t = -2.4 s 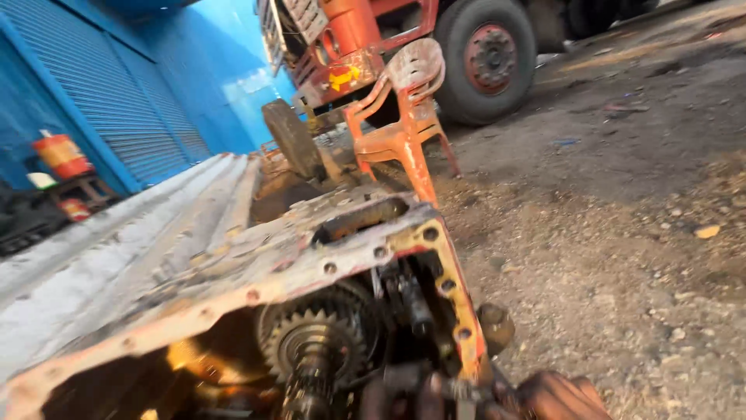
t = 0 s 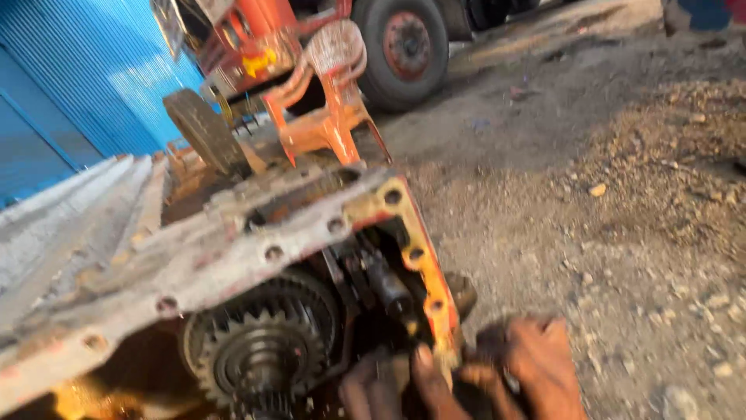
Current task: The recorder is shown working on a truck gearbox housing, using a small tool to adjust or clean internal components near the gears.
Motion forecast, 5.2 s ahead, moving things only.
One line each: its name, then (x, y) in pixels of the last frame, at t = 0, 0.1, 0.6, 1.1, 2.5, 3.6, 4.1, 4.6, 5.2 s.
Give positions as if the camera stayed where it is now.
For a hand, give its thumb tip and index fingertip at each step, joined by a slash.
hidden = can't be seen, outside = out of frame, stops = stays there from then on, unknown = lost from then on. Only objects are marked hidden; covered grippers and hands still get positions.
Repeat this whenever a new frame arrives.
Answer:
flat metal scraper blade: hidden (470, 360) (473, 319) (478, 336) (464, 284) (509, 222) (470, 280) (470, 281) (444, 252)
left hand: (419, 351)/(392, 357) (424, 349)/(407, 351) (431, 341)/(420, 353) (437, 340)/(431, 346) (399, 326)/(390, 341) (426, 379)/(404, 388) (412, 309)/(397, 278) (444, 281)/(441, 264) (431, 287)/(427, 262)
right hand: (470, 377)/(480, 367) (474, 363)/(489, 352) (484, 333)/(503, 332) (495, 332)/(506, 328) (460, 295)/(465, 288) (525, 235)/(534, 217) (497, 314)/(503, 277) (467, 321)/(467, 267) (452, 275)/(455, 248)

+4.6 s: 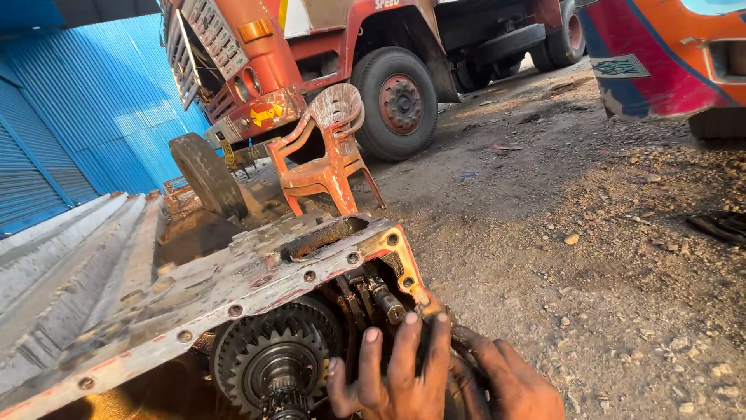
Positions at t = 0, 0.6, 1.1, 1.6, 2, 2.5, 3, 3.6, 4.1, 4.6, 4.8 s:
flat metal scraper blade: (462, 338) (441, 314) (441, 332) (436, 338) (420, 304) (428, 303) (428, 322) (433, 311) (432, 301) (434, 302) (432, 323)
left hand: (441, 338)/(439, 324) (432, 343)/(428, 323) (436, 356)/(440, 345) (436, 361)/(439, 364) (434, 359)/(432, 360) (431, 360)/(436, 354) (431, 361)/(431, 359) (440, 352)/(432, 344) (448, 355)/(442, 338) (439, 364)/(431, 358) (424, 367)/(410, 354)
right hand: (461, 374)/(459, 326) (448, 333)/(449, 311) (447, 335)/(443, 324) (441, 342)/(442, 336) (430, 331)/(433, 310) (439, 330)/(441, 319) (439, 341)/(436, 322) (457, 332)/(449, 308) (446, 320)/(441, 305) (436, 323)/(440, 312) (432, 322)/(435, 309)

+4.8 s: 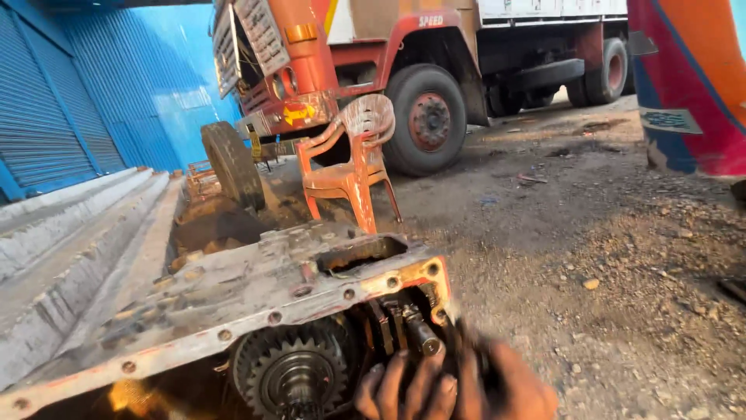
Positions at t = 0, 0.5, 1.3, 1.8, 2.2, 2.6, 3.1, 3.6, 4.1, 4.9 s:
flat metal scraper blade: (466, 336) (466, 328) (470, 315) (473, 313) (467, 318) (466, 314) (449, 297) (462, 299) (462, 311) (446, 297)
left hand: (453, 379)/(444, 364) (468, 404)/(459, 381) (464, 403)/(465, 393) (451, 396)/(466, 415) (443, 397)/(462, 407) (446, 401)/(460, 404) (455, 404)/(466, 403) (460, 398)/(466, 397) (459, 390)/(464, 392) (461, 389)/(462, 395)
right hand: (467, 336)/(472, 323) (474, 339)/(480, 321) (476, 338)/(484, 329) (470, 329)/(479, 319) (470, 334)/(478, 322) (471, 338)/(479, 321) (469, 332)/(467, 317) (471, 334)/(474, 320) (467, 333)/(469, 310) (465, 323)/(465, 309)

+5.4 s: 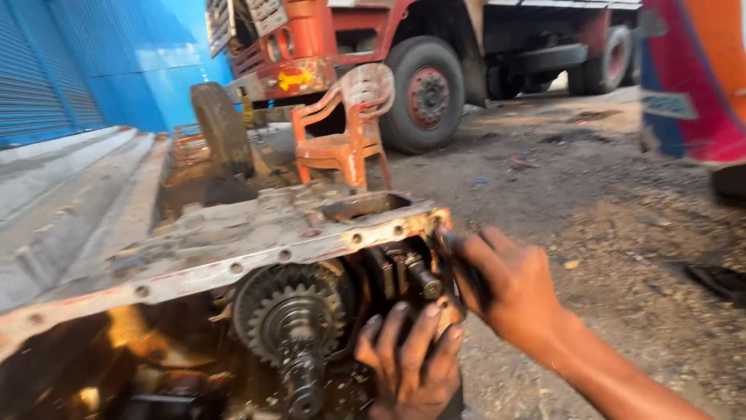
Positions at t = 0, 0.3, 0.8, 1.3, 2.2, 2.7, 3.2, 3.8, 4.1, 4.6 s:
flat metal scraper blade: (448, 243) (463, 249) (452, 238) (410, 227) (450, 231) (438, 240) (443, 235) (475, 260) (468, 268) (506, 265)
right hand: (462, 271)/(461, 250) (468, 268)/(464, 248) (464, 258)/(462, 237) (447, 254)/(438, 229) (465, 260)/(447, 230) (454, 264)/(439, 235) (471, 267)/(447, 231) (492, 284)/(476, 260) (490, 292)/(472, 270) (514, 293)/(510, 273)

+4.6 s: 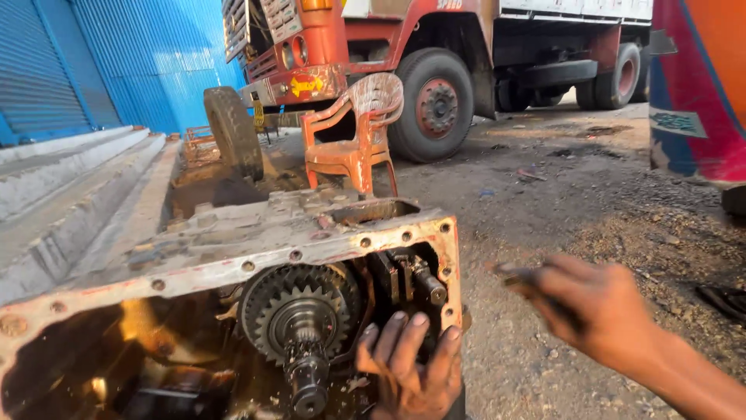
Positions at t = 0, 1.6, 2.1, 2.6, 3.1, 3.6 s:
flat metal scraper blade: (511, 274) (549, 119) (557, 140) (511, 177) (554, 120) (519, 194)
right hand: (517, 302)/(514, 283) (570, 133)/(516, 191) (573, 144)/(515, 198) (532, 188)/(490, 225) (544, 123)/(522, 133) (521, 197)/(504, 212)

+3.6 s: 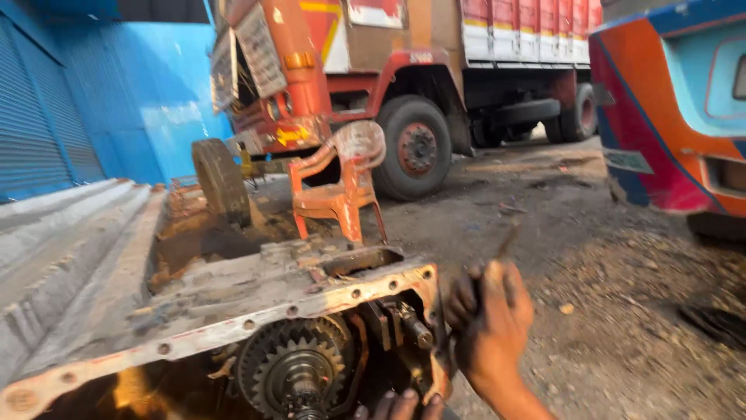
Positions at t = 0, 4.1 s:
left hand: (451, 408)/(443, 387) (287, 238)/(269, 206)

